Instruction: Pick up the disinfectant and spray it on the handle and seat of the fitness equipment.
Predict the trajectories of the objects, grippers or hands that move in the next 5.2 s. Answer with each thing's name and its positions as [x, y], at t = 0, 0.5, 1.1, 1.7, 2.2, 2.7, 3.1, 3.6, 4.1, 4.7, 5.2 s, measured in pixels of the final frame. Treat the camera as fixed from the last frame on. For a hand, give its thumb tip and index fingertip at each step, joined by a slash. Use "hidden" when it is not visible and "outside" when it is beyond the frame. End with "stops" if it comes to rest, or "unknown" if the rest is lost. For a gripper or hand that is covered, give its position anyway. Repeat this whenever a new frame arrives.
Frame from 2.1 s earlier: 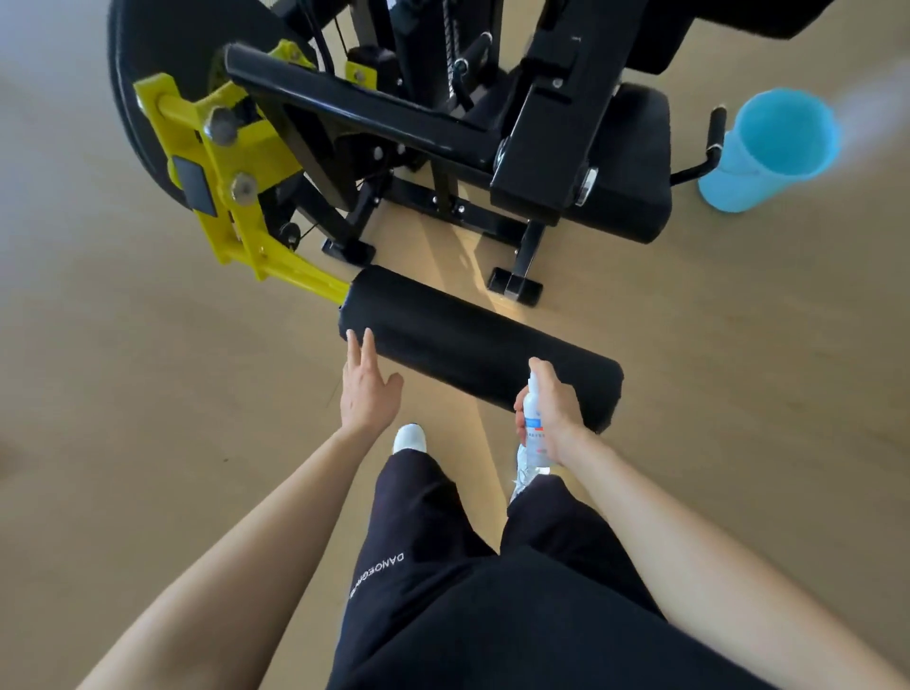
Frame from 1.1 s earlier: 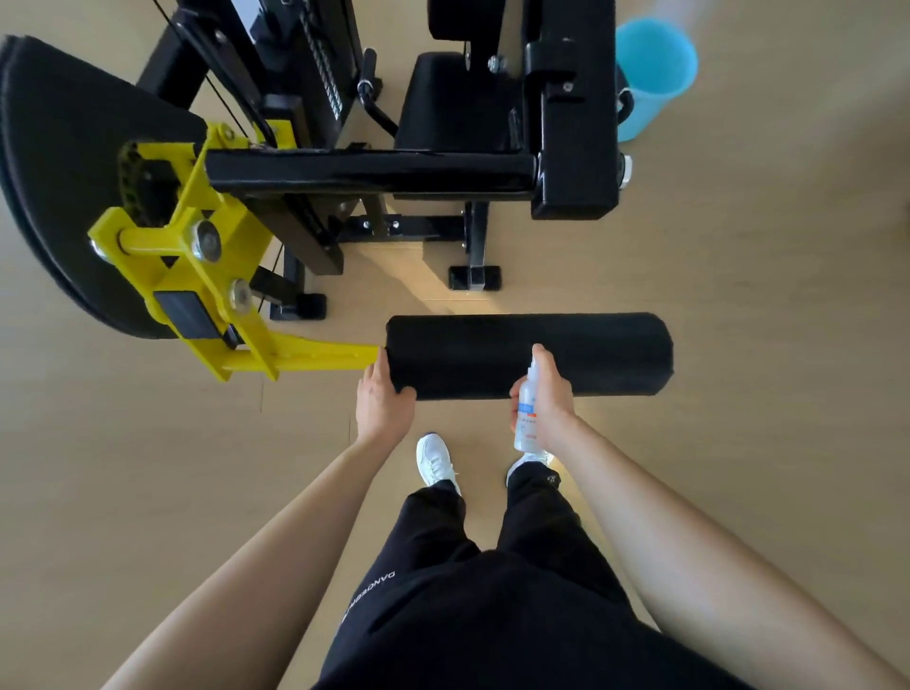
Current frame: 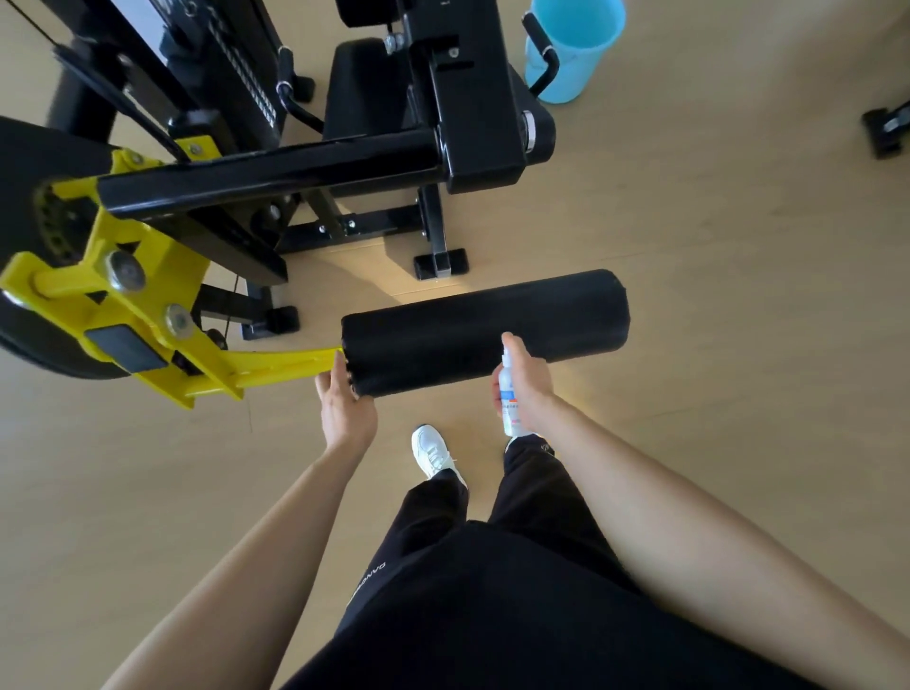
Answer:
small white spray bottle: [510, 396] [431, 403] [574, 374] [479, 399] [446, 405] [575, 377] [539, 380] [432, 392] [571, 370] [484, 391] [456, 383]
left hand: [357, 398]/[338, 354] [340, 408]/[333, 366] [364, 388]/[345, 345] [353, 382]/[332, 337] [341, 411]/[345, 370] [366, 373]/[338, 332] [368, 392]/[342, 345] [350, 423]/[345, 379] [378, 388]/[353, 341] [371, 406]/[349, 355] [357, 422]/[355, 382]
right hand: [505, 333]/[497, 378] [418, 344]/[419, 389] [588, 323]/[568, 355] [472, 343]/[470, 385] [433, 353]/[436, 388] [587, 325]/[568, 359] [528, 326]/[527, 369] [417, 339]/[418, 379] [586, 322]/[566, 353] [475, 332]/[471, 381] [444, 330]/[442, 369]

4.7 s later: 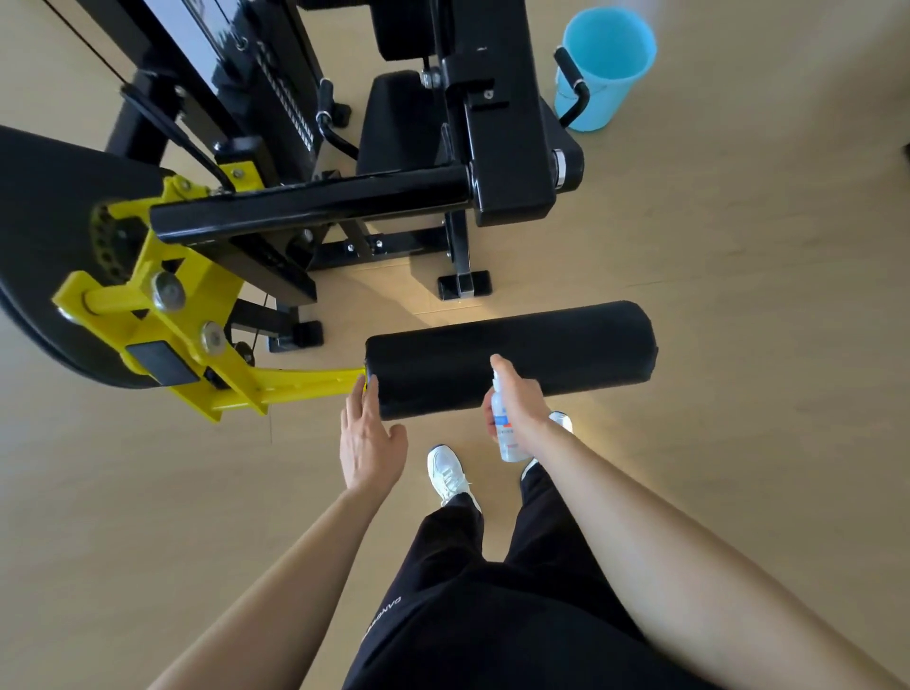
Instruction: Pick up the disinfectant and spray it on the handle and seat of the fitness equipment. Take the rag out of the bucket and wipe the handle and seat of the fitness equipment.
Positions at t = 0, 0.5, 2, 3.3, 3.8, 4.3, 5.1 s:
small white spray bottle: [505, 421] [478, 411] [773, 377] outside outside stops
left hand: [391, 430]/[372, 378] [376, 444]/[376, 404] [760, 339]/[755, 349] outside outside outside outside
right hand: [497, 361]/[492, 409] [466, 357]/[462, 396] [786, 326]/[736, 356] outside outside outside outside

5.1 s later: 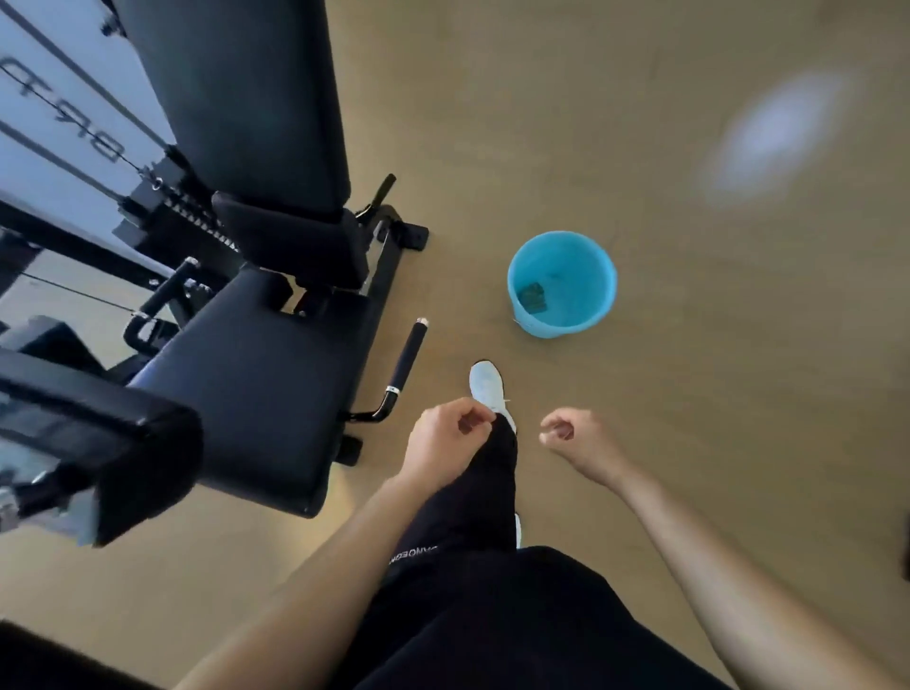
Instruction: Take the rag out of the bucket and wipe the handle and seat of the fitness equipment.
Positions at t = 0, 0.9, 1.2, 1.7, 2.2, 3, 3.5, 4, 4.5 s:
green and white striped rag: [532, 297] [532, 297] [528, 294] [540, 276] [512, 213] [365, 311] outside outside outside
left hand: [484, 428]/[492, 425] [521, 286]/[511, 285] [515, 296]/[510, 297] [521, 273]/[514, 272] [501, 220]/[503, 219] [368, 317]/[343, 310] outside outside outside
right hand: [541, 442]/[540, 436] [539, 300]/[542, 300] [527, 310]/[523, 304] [544, 281]/[550, 273] [519, 234]/[510, 222] [350, 282]/[344, 279] outside outside outside

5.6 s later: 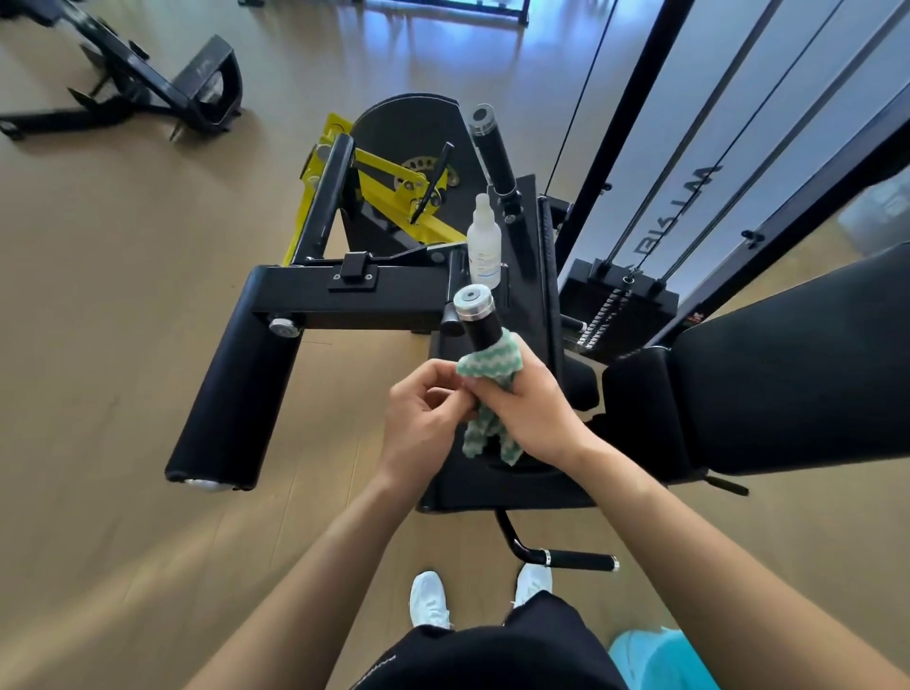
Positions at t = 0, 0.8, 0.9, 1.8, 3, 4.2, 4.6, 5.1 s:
green and white striped rag: [491, 391] [498, 400] [494, 384] [502, 404] [561, 411] [515, 196] [491, 171] [512, 183]
left hand: [467, 391]/[473, 386] [465, 363]/[473, 364] [469, 346]/[467, 343] [488, 384]/[493, 364] [551, 381]/[554, 369] [483, 109]/[479, 117] [486, 107]/[482, 115] [486, 105]/[482, 89]
right hand: [464, 376]/[476, 358] [515, 358]/[501, 337] [511, 337]/[498, 313] [512, 395]/[506, 346] [559, 411]/[544, 356] [522, 185]/[518, 177] [506, 147]/[491, 120] [513, 157]/[492, 154]

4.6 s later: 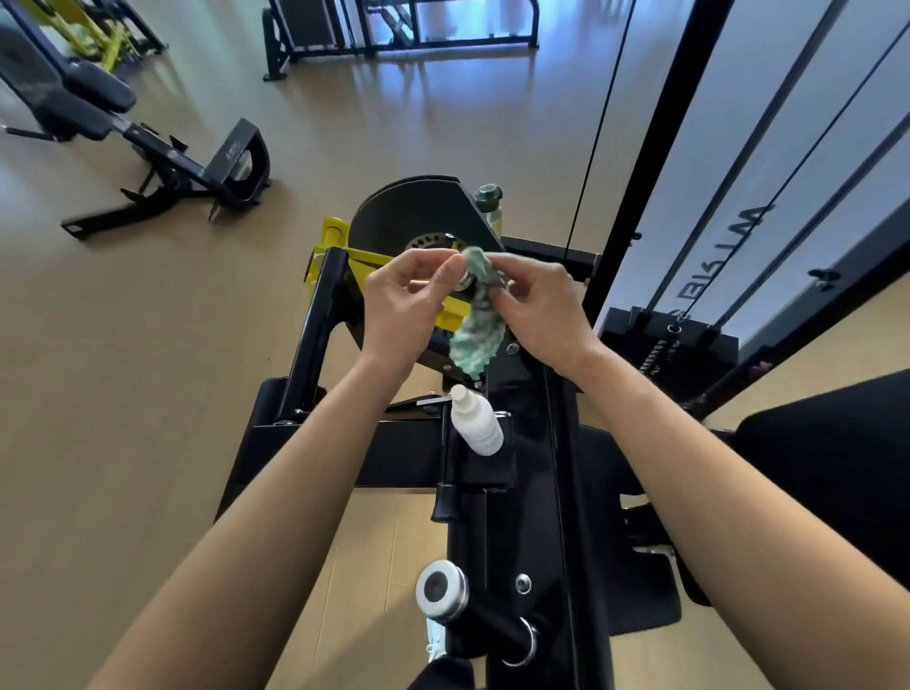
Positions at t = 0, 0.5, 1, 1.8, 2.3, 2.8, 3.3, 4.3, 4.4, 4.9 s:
green and white striped rag: [479, 316] [507, 321] [477, 319] [497, 312] [480, 296] [477, 297] [494, 318] [652, 440] [681, 481] outside
left hand: [460, 259]/[459, 262] [461, 257]/[456, 233] [454, 268]/[467, 276] [479, 318]/[491, 307] [445, 288]/[447, 260] [444, 287]/[450, 258] [477, 309]/[485, 291] [383, 531]/[400, 508] [395, 600]/[415, 584] outside
right hand: [494, 287]/[472, 260] [506, 291]/[479, 293] [456, 301]/[485, 275] [508, 306]/[504, 294] [490, 278]/[485, 249] [481, 266]/[472, 248] [491, 284]/[485, 268] [703, 432]/[720, 426] [739, 471]/[752, 462] outside

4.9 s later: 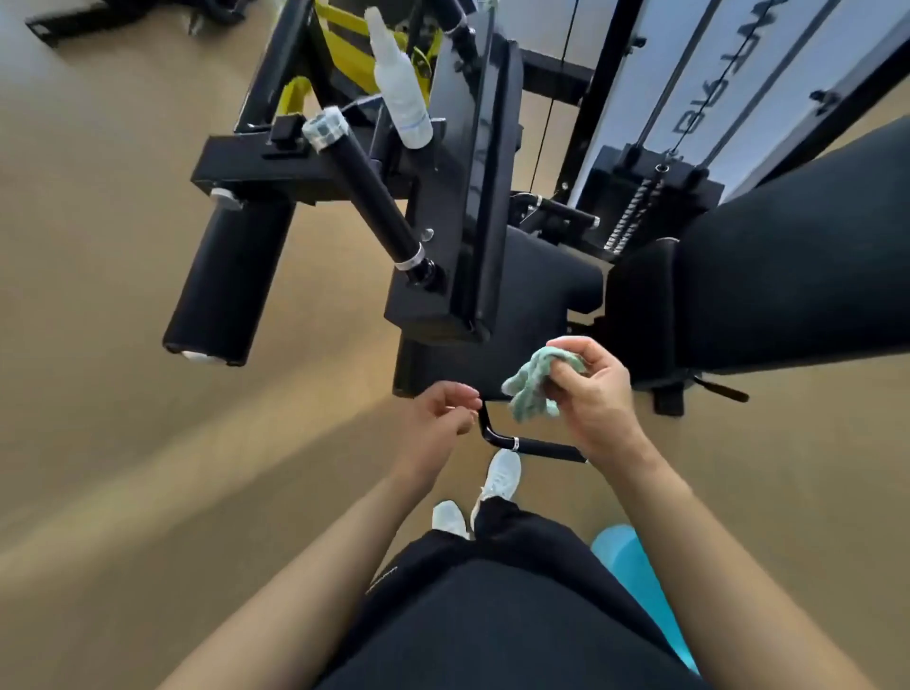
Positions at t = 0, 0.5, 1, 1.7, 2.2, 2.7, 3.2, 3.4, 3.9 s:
green and white striped rag: [537, 380] [523, 494] [544, 455] [552, 450] [553, 449] [560, 450] [573, 454] [558, 454] [568, 455]
left hand: [469, 422]/[477, 405] [519, 486]/[516, 473] [517, 442]/[520, 440] [510, 434]/[508, 436] stops
right hand: [542, 360]/[544, 354] [531, 467]/[541, 470] [571, 451]/[568, 451] [542, 453]/[543, 440] [522, 438]/[515, 442] [518, 434]/[511, 442] [576, 451]/[582, 448] [554, 447]/[552, 450] [569, 447]/[562, 453]

